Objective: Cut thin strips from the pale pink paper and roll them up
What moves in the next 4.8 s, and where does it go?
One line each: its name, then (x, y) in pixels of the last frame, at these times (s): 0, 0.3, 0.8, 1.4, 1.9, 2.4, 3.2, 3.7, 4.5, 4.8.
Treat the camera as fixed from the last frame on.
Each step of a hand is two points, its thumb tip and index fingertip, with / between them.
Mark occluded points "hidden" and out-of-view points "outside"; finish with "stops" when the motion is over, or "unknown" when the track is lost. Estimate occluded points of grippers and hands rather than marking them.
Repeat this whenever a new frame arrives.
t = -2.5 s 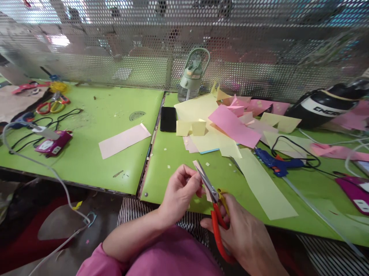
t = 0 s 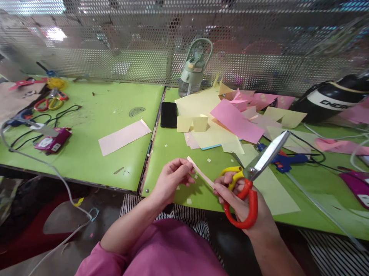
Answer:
red and yellow handled scissors: (248, 176) (249, 176) (241, 177) (238, 177) (229, 178) (232, 163) (229, 175) (207, 191) (228, 184) (228, 179)
thin pale pink paper strip: (201, 173) (204, 174) (198, 173) (197, 171) (200, 175) (209, 168) stops
pale pink rectangular paper sheet: (124, 137) (124, 137) (124, 137) (124, 137) (124, 137) (129, 132) (178, 171) (177, 173) (182, 174) (185, 176)
left hand: (194, 162)/(191, 168) (196, 168)/(196, 170) (201, 168)/(199, 174) (201, 168)/(198, 174) (204, 176)/(203, 181) (132, 130)/(128, 125) (170, 158)/(171, 144) (172, 200)/(175, 197) (176, 200)/(179, 197) (175, 200)/(178, 199)
right hand: (214, 182)/(225, 183) (214, 182)/(226, 182) (210, 182)/(221, 183) (208, 181)/(219, 183) (207, 184)/(218, 185) (218, 168)/(223, 167) (221, 182)/(230, 178) (203, 196)/(208, 187) (217, 190)/(225, 184) (216, 190)/(225, 184)

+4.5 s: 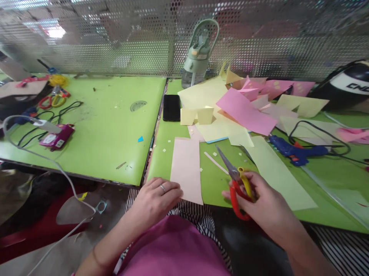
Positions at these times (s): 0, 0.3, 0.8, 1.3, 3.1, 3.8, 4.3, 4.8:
red and yellow handled scissors: (236, 179) (237, 174) (245, 185) (261, 211) (236, 163) (233, 161) stops
pale pink rectangular paper sheet: (186, 169) (190, 170) (186, 189) (189, 179) (178, 174) (191, 166) (190, 165) (189, 163)
left hand: (180, 195)/(184, 192) (180, 195)/(183, 194) (153, 172)/(163, 165) (194, 211)/(191, 172) (161, 188)/(172, 178) (182, 188)/(186, 185) (187, 192)/(187, 194) (186, 187)/(184, 189)
right hand: (224, 185)/(233, 179) (223, 185)/(233, 179) (228, 193)/(237, 188) (248, 216)/(247, 221) (241, 176)/(250, 162) (206, 191)/(202, 186) (205, 190)/(204, 190) (204, 186)/(208, 192)

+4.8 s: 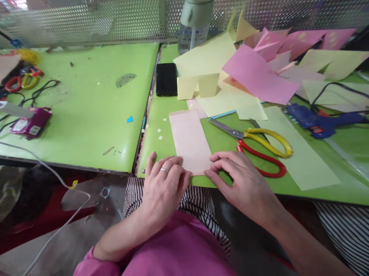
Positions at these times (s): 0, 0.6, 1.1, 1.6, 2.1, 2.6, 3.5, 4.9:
left hand: (187, 170)/(184, 173) (187, 174)/(186, 177) (188, 181)/(199, 173) (175, 194)/(192, 183) (181, 188)/(189, 180) (177, 187)/(187, 181) (182, 185)/(185, 176) (199, 190)/(201, 172)
right hand: (208, 168)/(212, 174) (210, 170)/(214, 176) (217, 168)/(216, 168) (212, 189)/(203, 175) (211, 187)/(203, 174) (206, 191)/(204, 178) (214, 191)/(218, 179) (214, 168)/(217, 173)

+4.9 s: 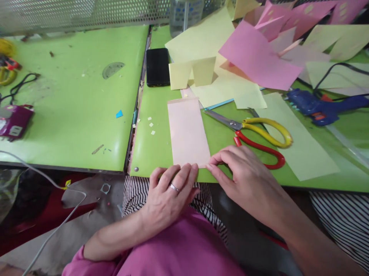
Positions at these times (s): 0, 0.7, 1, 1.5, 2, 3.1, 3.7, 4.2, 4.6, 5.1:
pale pink rectangular paper sheet: (189, 133) (188, 133) (189, 133) (189, 133) (187, 134) (183, 136) stops
left hand: (195, 185)/(197, 166) (201, 190)/(203, 170) (206, 192)/(203, 169) (203, 188)/(200, 164) (188, 180)/(184, 160) (180, 180)/(184, 169) (180, 182)/(184, 170) (171, 193)/(182, 172) (173, 193)/(182, 173) (187, 194)/(182, 168)
right hand: (210, 161)/(213, 166) (209, 161)/(214, 167) (217, 157)/(214, 155) (212, 177)/(206, 165) (211, 178)/(206, 165) (207, 178)/(204, 163) (202, 178)/(203, 160) (193, 184)/(196, 163) (186, 195)/(188, 165) (187, 191)/(188, 165)

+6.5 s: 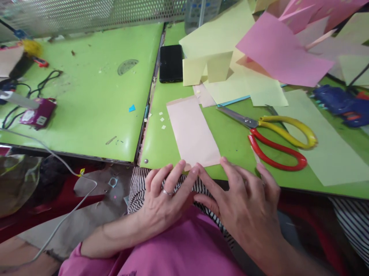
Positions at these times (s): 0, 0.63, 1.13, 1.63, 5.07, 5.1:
red and yellow handled scissors: (256, 126) (256, 126) (256, 126) (261, 127) (250, 226) (249, 225)
pale pink rectangular paper sheet: (193, 133) (193, 133) (192, 133) (210, 138) (171, 169) (171, 170)
left hand: (189, 189)/(191, 169) (190, 187)/(193, 167) (175, 187)/(178, 173) (221, 192)/(228, 163) (210, 184)/(221, 161) (210, 184)/(221, 162)
right hand: (196, 192)/(196, 164) (205, 190)/(207, 161) (210, 182)/(219, 158) (278, 144)/(267, 131) (310, 240)/(230, 255) (309, 238)/(232, 255)

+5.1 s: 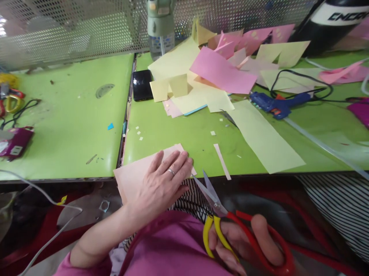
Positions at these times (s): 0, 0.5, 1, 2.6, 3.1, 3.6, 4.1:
red and yellow handled scissors: (224, 214) (223, 210) (224, 209) (225, 214) (222, 210) (219, 205) (214, 201)
pale pink rectangular paper sheet: (151, 176) (151, 176) (151, 176) hidden (155, 183) (156, 184) (153, 179)
left hand: (187, 183)/(192, 161) (187, 186)/(195, 168) (190, 202)/(194, 172) unknown
right hand: (263, 212)/(212, 245) (257, 211)/(212, 244) (252, 205)/(213, 242) (252, 206)/(216, 247) unknown

